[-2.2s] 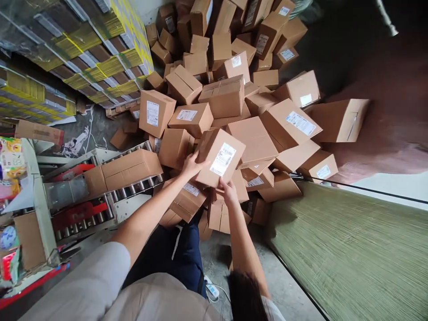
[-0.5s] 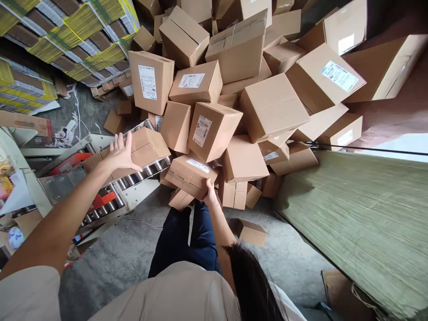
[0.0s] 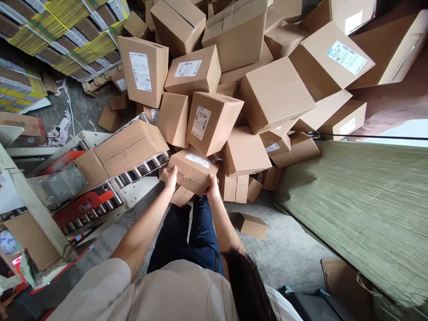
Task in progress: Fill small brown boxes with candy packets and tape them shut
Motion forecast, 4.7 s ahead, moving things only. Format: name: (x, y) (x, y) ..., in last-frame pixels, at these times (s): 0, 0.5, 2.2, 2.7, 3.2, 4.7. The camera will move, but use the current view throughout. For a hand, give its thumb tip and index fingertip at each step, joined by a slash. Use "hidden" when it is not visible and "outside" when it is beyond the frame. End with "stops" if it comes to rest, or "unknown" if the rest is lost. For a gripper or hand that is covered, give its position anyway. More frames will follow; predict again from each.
small brown box with white label: (213, 123) (213, 123) (218, 110) (218, 106) (216, 113) hidden
sealed brown box with shipping label: (131, 148) (131, 148) (131, 148) (131, 148) (131, 148) (222, 134)

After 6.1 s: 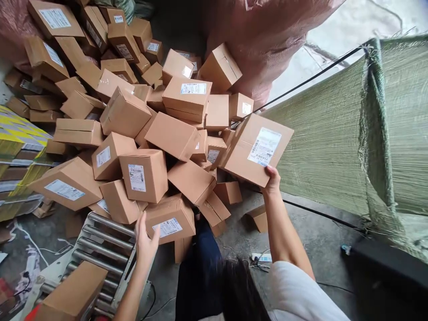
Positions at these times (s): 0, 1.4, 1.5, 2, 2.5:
taped brown box with white label: (171, 220) (170, 223) (170, 226) (160, 238) (147, 253)
sealed brown box with shipping label: (257, 150) (160, 84) (154, 79) stops
left hand: (155, 224)/(142, 211) (169, 233)/(157, 224) (169, 233)/(157, 224) (165, 255)/(154, 247) (148, 307)/(145, 303)

